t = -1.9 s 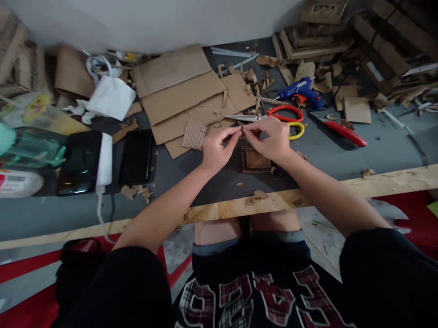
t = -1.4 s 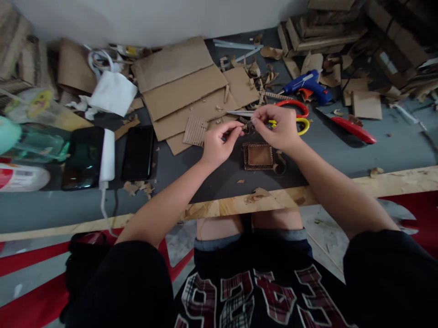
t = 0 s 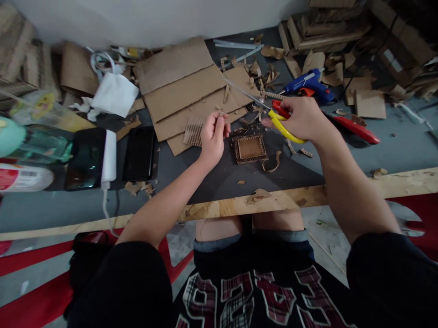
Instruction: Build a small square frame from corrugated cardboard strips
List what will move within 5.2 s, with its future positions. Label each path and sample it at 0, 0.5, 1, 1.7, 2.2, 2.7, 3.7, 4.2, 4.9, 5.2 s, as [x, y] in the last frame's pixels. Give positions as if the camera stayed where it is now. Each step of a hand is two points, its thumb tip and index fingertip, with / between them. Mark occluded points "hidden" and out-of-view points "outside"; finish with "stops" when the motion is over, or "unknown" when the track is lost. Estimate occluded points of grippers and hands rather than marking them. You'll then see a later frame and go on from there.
scissors with red and yellow handles: [271, 109] [261, 125] [259, 126] [263, 119] [270, 117] stops
thin corrugated cardboard strip: [222, 113] [217, 113] [219, 113] [221, 116] [243, 129] [246, 130] [247, 133] [244, 136] [241, 135] [238, 136]
left hand: [222, 117]/[228, 119] [216, 115]/[223, 121] [219, 113]/[225, 124] [219, 113]/[225, 120] [243, 129]/[243, 129] [251, 143]/[247, 128] [244, 142]/[237, 142] [236, 141]/[238, 138] [234, 141]/[233, 135] [225, 139]/[230, 126]
right hand: [264, 124]/[282, 122] [253, 138]/[270, 131] [252, 137]/[272, 135] [257, 128]/[274, 129] [281, 121]/[279, 111] [254, 128]/[246, 129] [258, 124]/[251, 125] [255, 133]/[250, 137] [250, 134]/[247, 136] [248, 135]/[244, 137]

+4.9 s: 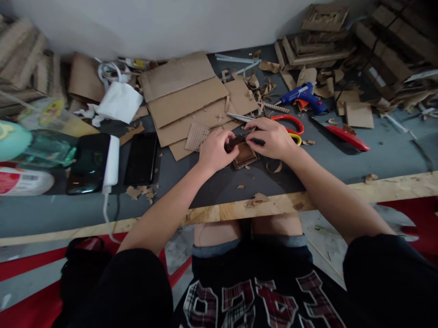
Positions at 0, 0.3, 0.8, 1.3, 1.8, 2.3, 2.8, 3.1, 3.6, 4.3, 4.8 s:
left hand: [234, 146]/[233, 141] [225, 145]/[231, 133] [231, 149]/[234, 135] [236, 148]/[238, 143] [237, 149]/[236, 145] [237, 148]/[236, 146] [235, 149]/[235, 146] [236, 149]/[235, 146] [233, 150]/[233, 148] [234, 150]/[236, 145] [234, 150]/[237, 145]

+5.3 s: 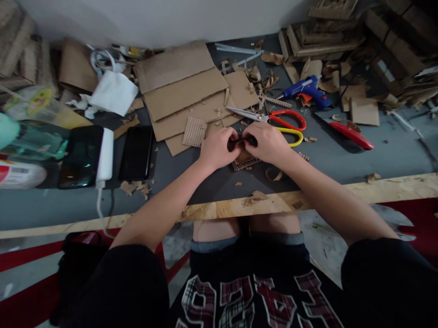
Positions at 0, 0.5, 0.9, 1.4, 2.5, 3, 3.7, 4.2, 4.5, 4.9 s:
scissors with red and yellow handles: [269, 118] [269, 118] [269, 118] [268, 120] [263, 120] [259, 126] [258, 130] [266, 120] [269, 121] [270, 120]
thin corrugated cardboard strip: [240, 141] [240, 141] [240, 135] [225, 126] [226, 123] [216, 118] [219, 118] [222, 118] [228, 123] [240, 134]
left hand: [235, 146]/[236, 141] [234, 146]/[236, 141] [239, 140]/[240, 135] [229, 121]/[231, 127] [227, 118]/[228, 122] [216, 115]/[220, 121] [220, 116]/[224, 122] [222, 116]/[224, 114] [231, 123]/[229, 117] [246, 144]/[239, 125]
right hand: [249, 142]/[243, 140] [251, 145]/[247, 140] [248, 139]/[243, 139] [281, 137]/[283, 124] [253, 140]/[270, 128] [254, 142]/[264, 130] [253, 140]/[271, 137] [261, 132]/[277, 126] [271, 123]/[272, 116] [248, 133]/[241, 134]

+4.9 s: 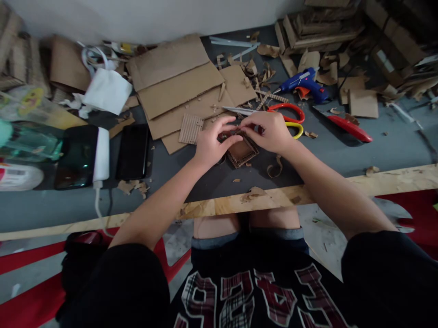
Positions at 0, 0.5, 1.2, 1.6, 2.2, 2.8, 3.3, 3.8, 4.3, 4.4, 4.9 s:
small square cardboard frame: [241, 150] [242, 147] [242, 148] [243, 148] [243, 148] [242, 150] [239, 144] stops
left hand: [242, 140]/[235, 121] [247, 164]/[237, 127] [231, 140]/[234, 132] [232, 140]/[236, 136] [235, 139]/[234, 138] [231, 143]/[233, 131] [235, 139]/[232, 120] [232, 131]/[233, 125] [229, 131]/[231, 125] [229, 131]/[231, 125] [231, 134]/[233, 128]
right hand: [244, 129]/[238, 130] [249, 133]/[244, 134] [248, 138]/[243, 130] [248, 135]/[242, 130] [248, 134]/[241, 130] [246, 137]/[242, 133] [249, 133]/[243, 130] [244, 137]/[237, 123] [246, 130]/[235, 123] stops

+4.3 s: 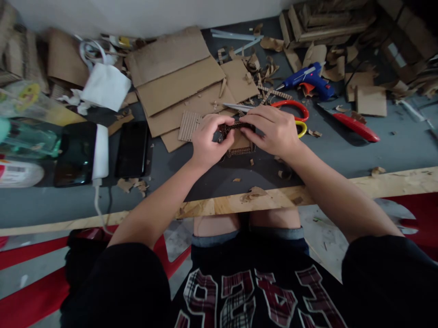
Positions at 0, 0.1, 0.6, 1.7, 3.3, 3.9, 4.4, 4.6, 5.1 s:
scissors with red and yellow handles: [270, 111] [270, 111] [270, 111] [270, 111] [270, 111] [270, 111] [270, 111] [270, 111] [256, 115]
small square cardboard frame: [239, 139] [239, 140] [240, 142] [241, 149] stops
thin corrugated cardboard strip: [237, 126] [236, 125] [237, 128] [240, 134] stops
left hand: [229, 130]/[232, 123] [230, 129]/[232, 123] [232, 132]/[234, 126] [238, 137]/[237, 138] [237, 136]/[236, 138] [237, 136]/[234, 139] [238, 141]/[237, 142] [238, 141]/[236, 142] [238, 138]/[236, 136]
right hand: [247, 129]/[236, 120] [248, 128]/[237, 119] [248, 130]/[237, 124] [245, 132]/[241, 133] outside/[219, 294] [272, 161]/[276, 163] [243, 132]/[239, 131] [251, 124]/[249, 123] [275, 131]/[279, 118]

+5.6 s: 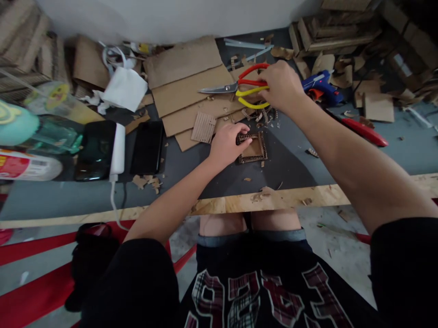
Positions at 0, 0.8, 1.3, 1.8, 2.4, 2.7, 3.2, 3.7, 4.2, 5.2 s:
small square cardboard frame: [252, 148] [257, 147] [256, 143] [257, 144] [257, 137] [255, 140] [254, 141] [253, 144] stops
thin corrugated cardboard strip: [249, 137] [256, 133] [258, 126] [254, 131] [252, 123] [253, 127] stops
left hand: [248, 140]/[248, 133] [256, 170]/[256, 125] [258, 162]/[254, 121] [258, 165]/[255, 121] [262, 158]/[253, 106] [253, 132]/[253, 124] [251, 130]/[249, 125] [251, 130]/[250, 126] [248, 131]/[252, 127] [253, 133]/[251, 125]
right hand: [261, 96]/[259, 88] [255, 135]/[253, 133] [263, 120]/[258, 121] [255, 132]/[254, 135] [260, 128]/[256, 123] [259, 132]/[252, 128] [262, 132]/[255, 125] [265, 133]/[255, 127] [265, 133]/[255, 128] [259, 130]/[254, 132]

